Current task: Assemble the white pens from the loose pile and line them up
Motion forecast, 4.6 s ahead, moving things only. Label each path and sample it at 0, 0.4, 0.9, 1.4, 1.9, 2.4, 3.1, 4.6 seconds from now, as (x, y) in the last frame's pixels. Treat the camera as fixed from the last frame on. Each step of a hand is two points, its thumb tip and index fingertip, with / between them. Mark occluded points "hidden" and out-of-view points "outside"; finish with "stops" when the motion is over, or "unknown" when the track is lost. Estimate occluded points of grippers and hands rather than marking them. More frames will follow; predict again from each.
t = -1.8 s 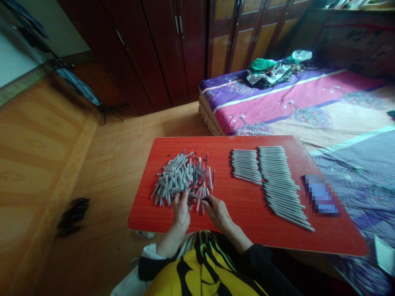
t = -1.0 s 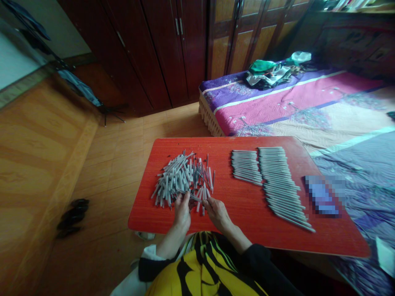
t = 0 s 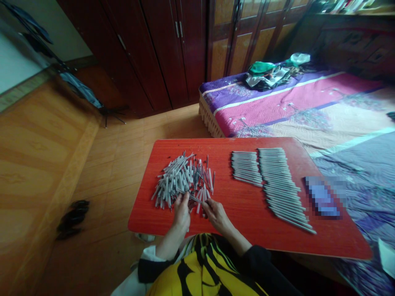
white pen: (194, 199) (183, 205) (169, 216) (187, 213) (204, 210) (212, 210) (216, 216) (222, 208)
small pen tip: hidden hidden hidden (209, 169) (220, 187) (222, 195) (224, 206) (233, 205)
left hand: (189, 192)/(188, 193) (183, 199)/(183, 201) (169, 210)/(169, 210) unknown
right hand: (202, 203)/(204, 212) (204, 167)/(204, 169) (199, 159)/(199, 159) (210, 168)/(208, 170) (221, 187)/(220, 188) (223, 196)/(221, 195) (223, 206)/(223, 209) (233, 205)/(231, 201)

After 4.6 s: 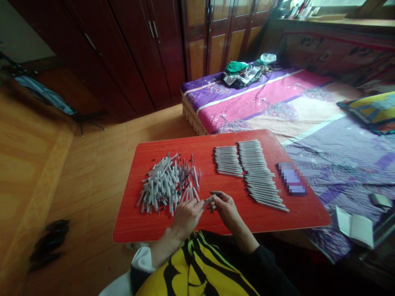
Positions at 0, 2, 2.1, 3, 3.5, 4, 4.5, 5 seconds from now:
white pen: (205, 201) (230, 175) stops
white pen: hidden hidden hidden hidden hidden (193, 194) (178, 199) (178, 194)
thin pen refill: hidden hidden hidden (197, 199) (217, 197) (209, 193) (203, 193) (208, 193)
left hand: (202, 209)/(205, 204) (182, 214)/(183, 204) (180, 214)/(181, 205) (183, 211)/(185, 204) (203, 199)/(200, 191) (195, 198)/(194, 192) (184, 200)/(187, 200) (175, 192)/(174, 191)

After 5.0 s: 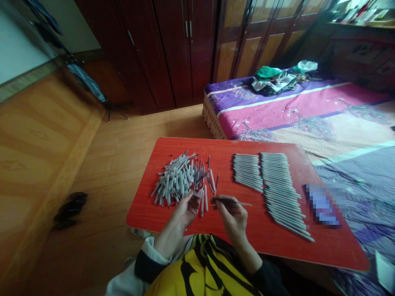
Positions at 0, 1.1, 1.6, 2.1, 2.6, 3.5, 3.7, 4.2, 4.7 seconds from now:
white pen: (196, 195) (195, 201) (185, 208) (183, 205) (190, 198) (193, 198) stops
left hand: (193, 192)/(193, 191) (194, 199)/(195, 199) (183, 205)/(182, 205) (181, 203)/(180, 202) (188, 197)/(188, 196) (187, 194)/(188, 195) (188, 193)/(188, 194) stops
right hand: (218, 201)/(218, 199) (212, 206)/(212, 196) (202, 186)/(203, 188) (200, 187)/(201, 187) (199, 200)/(199, 201) (201, 202)/(201, 202) (202, 202)/(201, 203) stops

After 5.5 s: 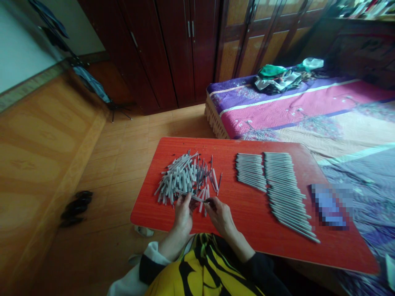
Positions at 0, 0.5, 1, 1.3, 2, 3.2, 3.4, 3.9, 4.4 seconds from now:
white pen: (195, 197) (195, 198) (192, 202) (186, 206) (168, 214) (180, 210) (182, 209) (194, 209) (200, 210)
left hand: (192, 193)/(191, 193) (193, 193)/(191, 194) (191, 197)/(189, 198) (186, 201)/(185, 203) (167, 209)/(167, 210) unknown
right hand: (207, 203)/(205, 205) (207, 202)/(207, 210) (202, 205)/(205, 213) (196, 210)/(200, 218) (209, 198)/(210, 201) (197, 194)/(198, 192) (198, 193)/(198, 191) (205, 193)/(205, 194) (211, 195)/(211, 196)

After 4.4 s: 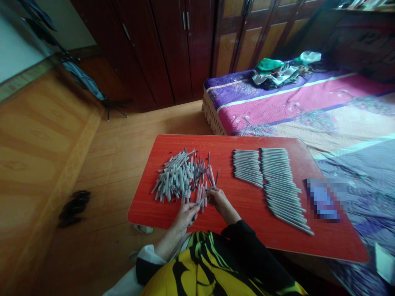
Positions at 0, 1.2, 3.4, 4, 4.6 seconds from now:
white pen: (197, 207) (214, 211) (248, 184) stops
small pen tip: (208, 190) (221, 202) hidden hidden hidden
left hand: (200, 206)/(201, 210) (215, 217)/(213, 226) unknown
right hand: (207, 192)/(207, 193) (221, 206)/(219, 204) (214, 180)/(217, 181) (211, 185)/(216, 184) (212, 188)/(214, 187)

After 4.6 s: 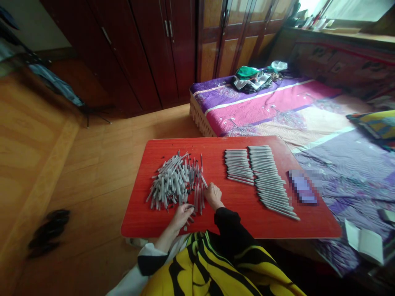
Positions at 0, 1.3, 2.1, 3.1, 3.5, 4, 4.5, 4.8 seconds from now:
thin pen refill: hidden (209, 192) (223, 197) (233, 204) (234, 205) (243, 201) (247, 203) (245, 203)
translucent white pen barrel: hidden hidden hidden hidden (206, 198) (211, 200) (217, 204) (218, 205)
left hand: (195, 207)/(194, 207) (203, 196)/(205, 194) (218, 198)/(220, 197) (207, 192)/(203, 190) (210, 193)/(205, 193) (210, 205)/(211, 202) (213, 209)/(217, 206) (214, 208)/(217, 206)
right hand: (209, 188)/(210, 188) (212, 195)/(213, 195) (227, 193)/(223, 193) (233, 203)/(229, 200) (233, 204)/(229, 201) (257, 199)/(252, 200) (264, 201)/(258, 201) (261, 200)/(256, 201)

